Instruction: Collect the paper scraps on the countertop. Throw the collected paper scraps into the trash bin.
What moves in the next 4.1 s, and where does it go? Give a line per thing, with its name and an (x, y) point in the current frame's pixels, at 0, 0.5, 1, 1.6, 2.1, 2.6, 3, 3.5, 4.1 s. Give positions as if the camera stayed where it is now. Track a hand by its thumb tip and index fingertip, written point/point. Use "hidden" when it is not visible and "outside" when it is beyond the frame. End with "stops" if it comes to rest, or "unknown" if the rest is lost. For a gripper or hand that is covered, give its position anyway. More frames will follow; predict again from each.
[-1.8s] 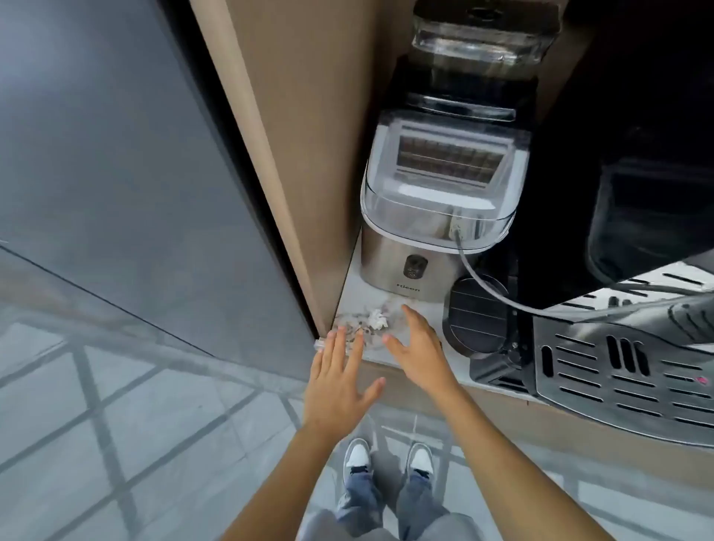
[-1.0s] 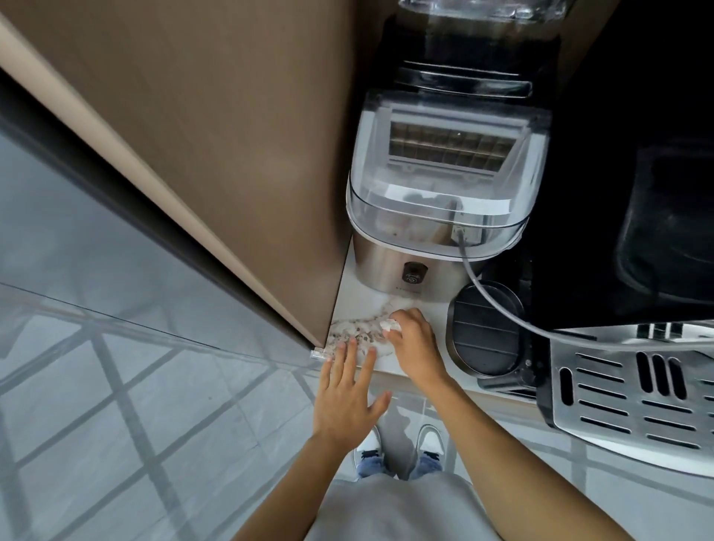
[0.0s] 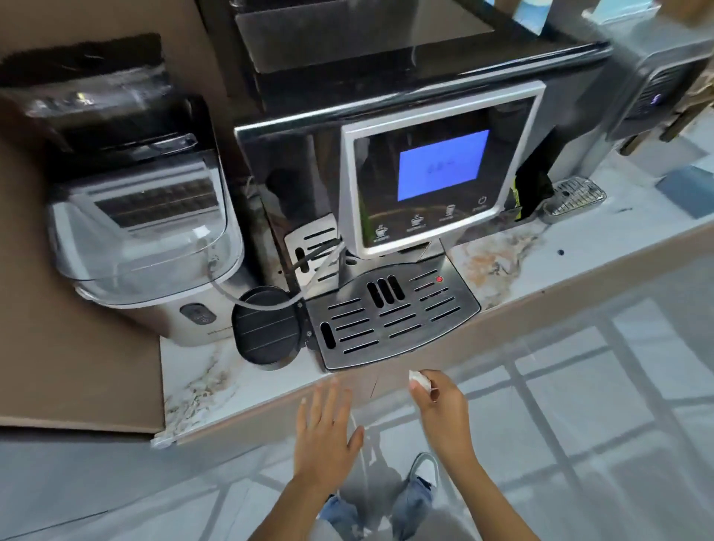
crumpled white paper scrap: (419, 380) (514, 350) (609, 324) (711, 255) outside outside (711, 128) (676, 76) hidden
left hand: (361, 426)/(346, 391) (434, 385)/(415, 352) (517, 346)/(508, 312) (600, 297)/(583, 284) (641, 246)/(638, 222) (663, 218)/(644, 195) (650, 212)/(630, 188) (648, 209)/(621, 188) (653, 204)/(620, 190)
right hand: (413, 382)/(411, 380) (506, 350)/(504, 353) (599, 324)/(594, 326) (698, 256)/(694, 260) outside outside (699, 137)/(701, 130) (664, 84)/(667, 82) (670, 88)/(665, 83)

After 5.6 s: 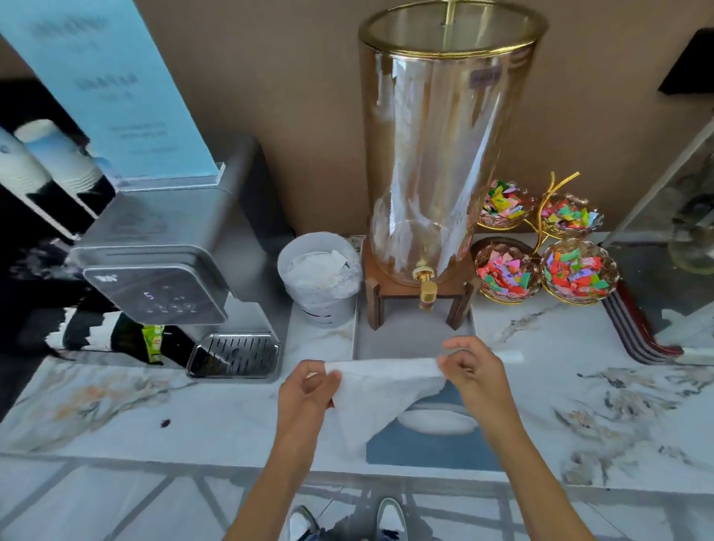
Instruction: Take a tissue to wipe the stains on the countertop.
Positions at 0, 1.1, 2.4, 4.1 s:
white tissue sheet: (379, 390) (134, 499) (151, 454) (134, 489)
left hand: (338, 374)/(331, 379) outside (124, 500)/(126, 488) (132, 508)/(156, 479)
right hand: (439, 360)/(442, 350) (160, 439)/(160, 441) (152, 444)/(159, 415) (123, 532)/(119, 516)

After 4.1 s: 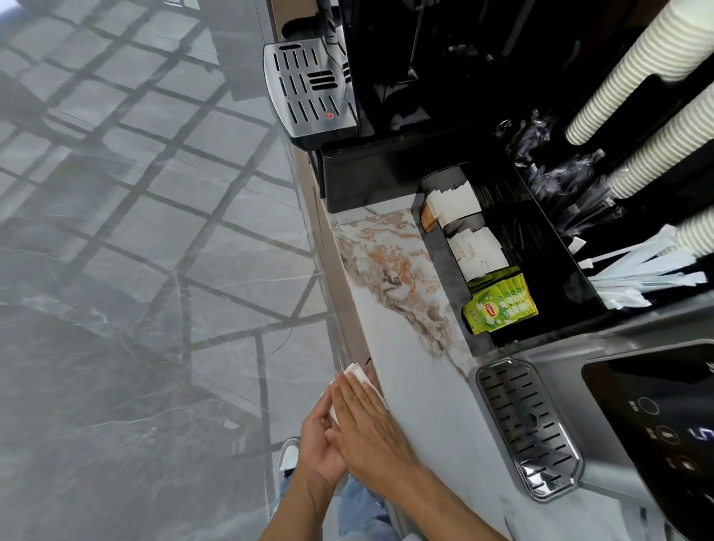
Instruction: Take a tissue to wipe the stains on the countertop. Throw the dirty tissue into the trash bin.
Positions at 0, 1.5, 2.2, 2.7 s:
white tissue sheet: (355, 382) outside outside outside
left hand: (342, 390)/(365, 387) outside outside outside
right hand: (331, 420)/(335, 392) outside outside outside

